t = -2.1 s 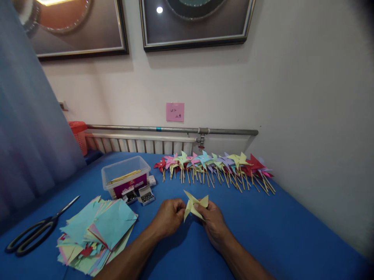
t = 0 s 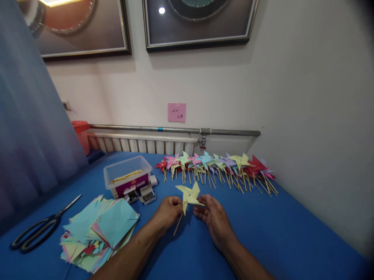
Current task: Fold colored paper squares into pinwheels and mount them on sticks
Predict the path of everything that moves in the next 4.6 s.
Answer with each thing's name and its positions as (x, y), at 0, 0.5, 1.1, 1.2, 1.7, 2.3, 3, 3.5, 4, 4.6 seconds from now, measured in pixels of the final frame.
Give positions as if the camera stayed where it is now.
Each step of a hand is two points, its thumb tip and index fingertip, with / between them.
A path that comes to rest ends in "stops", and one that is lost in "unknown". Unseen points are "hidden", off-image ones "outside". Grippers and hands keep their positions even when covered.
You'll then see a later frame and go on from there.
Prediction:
yellow paper pinwheel on a stick: (189, 197) (184, 189) (185, 189) (185, 189) (190, 188) (188, 184) (190, 184) (189, 183) (187, 183) (184, 183)
right hand: (205, 194)/(201, 197) (182, 219)/(183, 229) (184, 220)/(185, 225) (185, 219)/(185, 224) (189, 216)/(190, 222) stops

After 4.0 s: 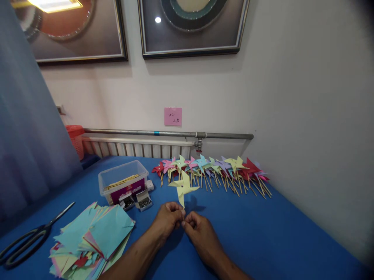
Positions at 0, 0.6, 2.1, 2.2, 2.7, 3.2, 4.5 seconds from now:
yellow paper pinwheel on a stick: (183, 187) (179, 187) (180, 188) (180, 188) (198, 174) (217, 163) (218, 164)
left hand: (187, 212)/(183, 213) (187, 210)/(182, 213) (184, 215)/(183, 224) (184, 214)/(183, 224) (186, 220)/(185, 229) (187, 223)/(187, 230) (188, 231)/(189, 238)
right hand: (184, 222)/(186, 227) (185, 220)/(186, 226) (188, 220)/(187, 226) (188, 220)/(187, 225) (205, 200)/(203, 203) (221, 182)/(220, 184) (173, 240)/(177, 246)

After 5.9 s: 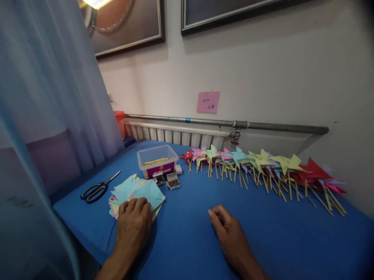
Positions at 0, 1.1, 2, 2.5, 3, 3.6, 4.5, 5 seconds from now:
light blue paper square: (149, 195) (151, 190) (217, 189) (228, 200) (225, 204) (221, 203) (223, 205) (223, 202)
left hand: (149, 208)/(151, 207) (156, 199)/(156, 202) (216, 197)/(218, 204) (213, 192)/(212, 191) (217, 194)/(211, 196) (210, 191)/(208, 193) (211, 198)/(218, 202) (211, 195)/(216, 199)
right hand: (209, 210)/(215, 224) (209, 210)/(215, 224) (227, 200)/(215, 202) (234, 195)/(227, 197) (229, 196)/(219, 194) (224, 198)/(215, 198) (223, 199)/(217, 199) (224, 198)/(219, 196)

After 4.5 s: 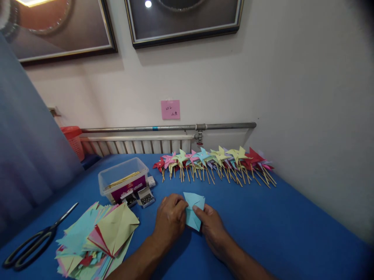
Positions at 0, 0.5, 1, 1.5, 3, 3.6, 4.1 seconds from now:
left hand: (181, 206)/(189, 207) (182, 202)/(187, 205) (181, 201)/(183, 203) (184, 205)/(189, 207) (190, 205)/(186, 208) stops

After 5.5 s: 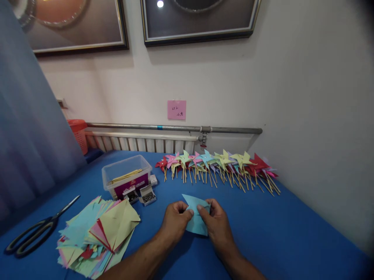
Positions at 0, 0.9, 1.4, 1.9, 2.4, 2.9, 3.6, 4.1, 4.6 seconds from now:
right hand: (198, 203)/(201, 207) (200, 201)/(201, 205) (193, 207)/(197, 203) (203, 200)/(198, 204) (208, 198)/(197, 211) (197, 202)/(194, 203) (194, 204)/(194, 214) stops

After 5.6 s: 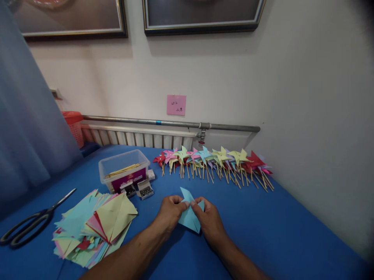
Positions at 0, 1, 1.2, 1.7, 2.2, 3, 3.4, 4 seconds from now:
light blue paper square: (190, 210) (181, 200) (182, 200) (185, 203) (186, 205) stops
left hand: (193, 202)/(185, 206) (181, 193)/(175, 195) (182, 195)/(176, 197) (186, 198)/(182, 200) (188, 199)/(183, 203) stops
right hand: (190, 200)/(193, 206) (190, 207)/(184, 200) (190, 204)/(186, 202) (188, 201)/(192, 210) stops

